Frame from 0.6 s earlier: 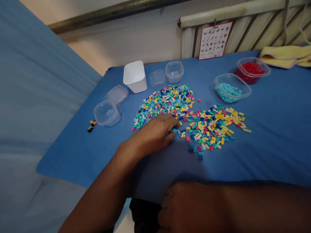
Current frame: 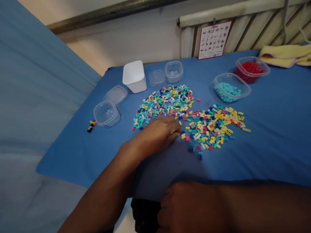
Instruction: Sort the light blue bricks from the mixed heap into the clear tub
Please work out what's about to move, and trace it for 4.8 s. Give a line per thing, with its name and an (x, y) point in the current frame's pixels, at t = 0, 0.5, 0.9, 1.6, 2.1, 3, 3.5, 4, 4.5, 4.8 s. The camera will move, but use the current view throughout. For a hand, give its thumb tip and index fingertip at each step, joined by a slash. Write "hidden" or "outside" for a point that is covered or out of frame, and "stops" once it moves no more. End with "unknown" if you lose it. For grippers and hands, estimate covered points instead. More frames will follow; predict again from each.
small bunch of light blue bricks: (173, 131) (173, 132) (173, 134) (217, 99) hidden hidden hidden hidden hidden hidden
left hand: (179, 133)/(179, 137) (172, 133)/(177, 137) (172, 135)/(176, 137) (213, 104)/(218, 102) (232, 76)/(230, 79) (154, 131)/(156, 129) (160, 122)/(162, 124) (162, 115)/(167, 116) (165, 118)/(165, 121) (170, 113)/(170, 116)

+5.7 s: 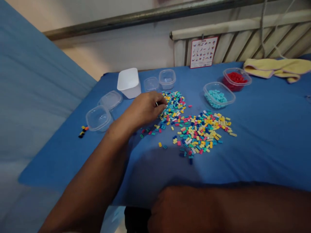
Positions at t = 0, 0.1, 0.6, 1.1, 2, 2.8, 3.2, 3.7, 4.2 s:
small bunch of light blue bricks: (157, 104) (153, 109) hidden hidden hidden hidden hidden hidden hidden
left hand: (165, 107)/(167, 107) (159, 112)/(162, 113) (168, 125)/(172, 126) (169, 123)/(171, 126) (162, 123)/(168, 123) (165, 124)/(164, 124) (162, 124)/(161, 125) (164, 124)/(164, 124) (162, 124)/(162, 124)

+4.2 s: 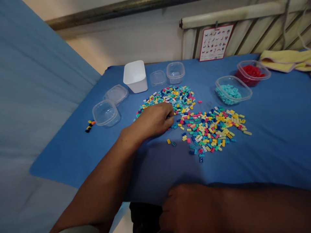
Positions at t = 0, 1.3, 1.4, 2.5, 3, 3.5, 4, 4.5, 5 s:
left hand: (170, 119)/(170, 119) (182, 117)/(181, 119) (180, 117)/(179, 121) (171, 120)/(173, 121) (172, 121)/(175, 120) (171, 122)/(175, 121) (173, 122)/(175, 123) stops

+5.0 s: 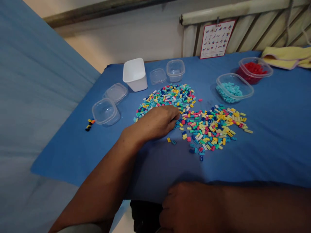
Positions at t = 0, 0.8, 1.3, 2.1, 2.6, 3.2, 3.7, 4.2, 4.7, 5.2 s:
left hand: (175, 121)/(175, 124) (176, 120)/(177, 123) (177, 120)/(178, 122) (180, 119)/(181, 121) (182, 119)/(182, 120) (182, 115)/(183, 115) (229, 86)/(235, 86) (227, 76)/(234, 77) (212, 81)/(212, 79) (190, 121)/(183, 103)

